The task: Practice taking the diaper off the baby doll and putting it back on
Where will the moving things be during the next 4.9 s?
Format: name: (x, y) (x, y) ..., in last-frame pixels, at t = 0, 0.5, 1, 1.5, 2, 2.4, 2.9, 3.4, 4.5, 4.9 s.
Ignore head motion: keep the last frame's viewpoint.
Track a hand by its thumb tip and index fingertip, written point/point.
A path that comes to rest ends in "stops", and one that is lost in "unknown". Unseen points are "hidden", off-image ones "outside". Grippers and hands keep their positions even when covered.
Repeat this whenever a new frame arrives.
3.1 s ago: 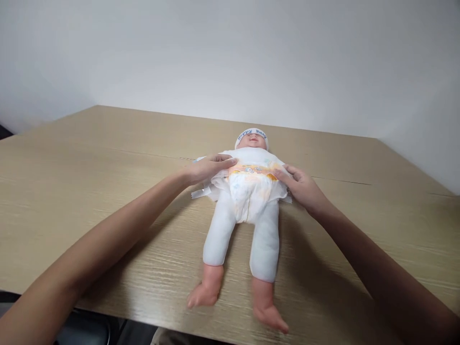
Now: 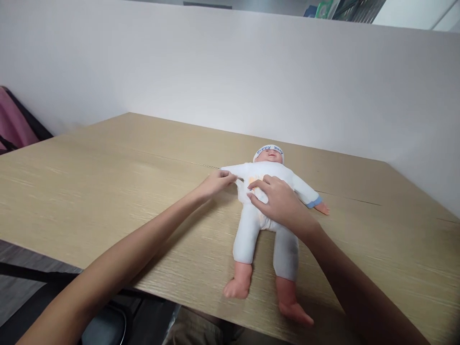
white diaper with orange print: (259, 201) (267, 204) (265, 205) (273, 205) (274, 201) (273, 199) (274, 198) (275, 202) stops
left hand: (238, 176)/(227, 185) (258, 172)/(254, 178) (257, 177)/(250, 180) (264, 237)/(263, 238) (269, 223)/(255, 217) (264, 221)/(253, 223) (264, 221)/(258, 222) (263, 219)/(250, 209) (265, 214)/(259, 213) (262, 205)/(256, 210)
right hand: (252, 193)/(250, 189) (261, 181)/(256, 171) (268, 182)/(262, 171) (279, 241)/(277, 244) (274, 222)/(278, 224) (275, 229)/(274, 223) (273, 233)/(273, 222) (279, 220)/(293, 215) (276, 220)/(279, 226) (277, 218)/(282, 227)

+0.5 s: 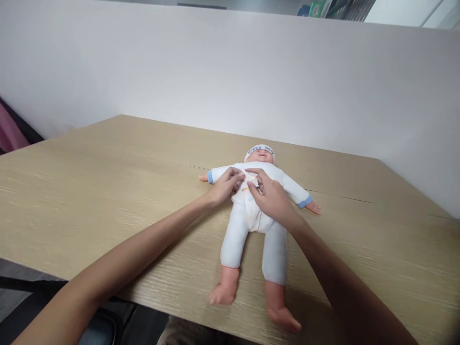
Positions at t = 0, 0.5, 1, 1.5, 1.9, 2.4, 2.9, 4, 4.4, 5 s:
left hand: (247, 173)/(243, 178) (246, 178)/(240, 181) (251, 239)/(251, 240) (258, 225)/(244, 219) (253, 222)/(242, 224) (252, 222)/(247, 223) (252, 220)/(239, 210) (252, 215)/(248, 214) (249, 206)/(245, 211) (242, 210)/(237, 202)
right hand: (250, 182)/(245, 172) (257, 183)/(251, 171) (265, 243)/(263, 247) (263, 223)/(267, 225) (263, 230)/(263, 224) (262, 235)/(262, 224) (268, 221)/(282, 216) (264, 221)/(268, 228) (265, 219)/(271, 228) (271, 225)/(272, 219)

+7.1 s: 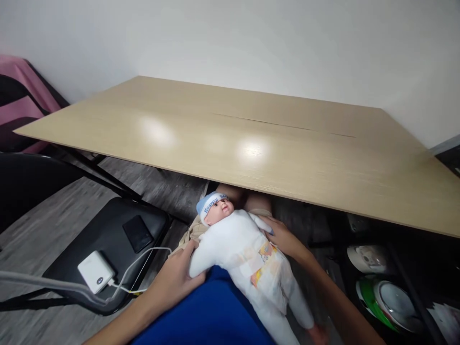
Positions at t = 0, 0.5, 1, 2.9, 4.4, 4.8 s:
baby doll in white outfit: (250, 259) (246, 253) (246, 253) (245, 246) (232, 247) (230, 248)
white diaper with orange print: (267, 273) (264, 271) (262, 261) (288, 285) (262, 207) (266, 200)
left hand: (203, 266)/(203, 253) (282, 279)/(281, 260) (267, 256)/(264, 246) (284, 258)/(279, 239) (276, 288)/(270, 259) (277, 291)/(272, 261)
right hand: (257, 226)/(250, 214) (268, 239)/(267, 248) (269, 236)/(267, 239) (278, 275)/(280, 275) (257, 228)/(255, 216) (267, 224)/(285, 210)

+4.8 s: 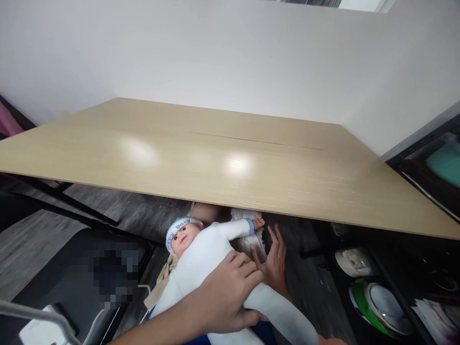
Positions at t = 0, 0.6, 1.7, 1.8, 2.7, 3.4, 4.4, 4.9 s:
baby doll in white outfit: (216, 278) (219, 287) (245, 221) (244, 214) (241, 147) (241, 144) (239, 136) (239, 136)
white diaper with orange print: (247, 230) (247, 230) (247, 230) (247, 230) (247, 230) (247, 230) (247, 230) (249, 243)
left hand: (269, 324)/(261, 287) (177, 295)/(186, 281) (208, 190)/(207, 181) (208, 184)/(200, 178) (218, 136)/(207, 136) (213, 135)/(210, 127) unknown
right hand: (255, 243)/(270, 226) (224, 244)/(225, 242) (281, 195)/(281, 192) (280, 193)/(279, 188) (260, 143)/(266, 143) (265, 142)/(266, 137) unknown

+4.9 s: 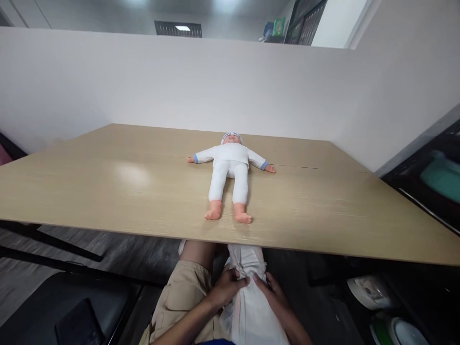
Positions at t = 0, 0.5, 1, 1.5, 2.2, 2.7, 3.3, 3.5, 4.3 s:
baby doll in white outfit: (231, 160) (231, 160) (231, 160) (231, 160) (231, 160) (231, 159) (231, 145) (232, 145) (228, 148)
white diaper with orange print: (247, 287) (240, 290) (226, 281) (224, 286) (218, 251) (220, 247) (229, 237) (230, 224) (227, 193)
left hand: (259, 276)/(250, 278) outside/(230, 322) (217, 282)/(215, 270) (216, 287)/(215, 274) (208, 199)/(234, 193) (242, 199)/(252, 200) (244, 153)/(254, 146) (246, 150)/(255, 139) (243, 157)/(248, 146)

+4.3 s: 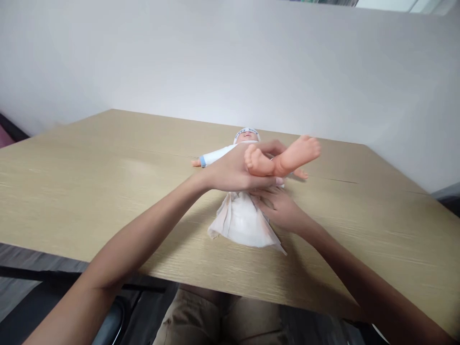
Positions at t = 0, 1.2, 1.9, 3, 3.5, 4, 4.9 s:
baby doll in white outfit: (251, 159) (249, 173) stops
white diaper with orange print: (243, 216) (244, 215) (245, 208) (249, 186) (247, 186) (246, 194) (247, 193)
left hand: (283, 185)/(290, 166) (202, 220)/(227, 221) (225, 218)/(224, 214) (240, 164)/(233, 170) (242, 153)/(240, 154) (275, 185)/(270, 172) (272, 187)/(271, 168)
right hand: (256, 194)/(250, 195) (286, 219)/(268, 223) (270, 216)/(264, 217) (264, 168)/(264, 176) (280, 191)/(284, 192) (277, 191)/(289, 198) (268, 173)/(266, 173)

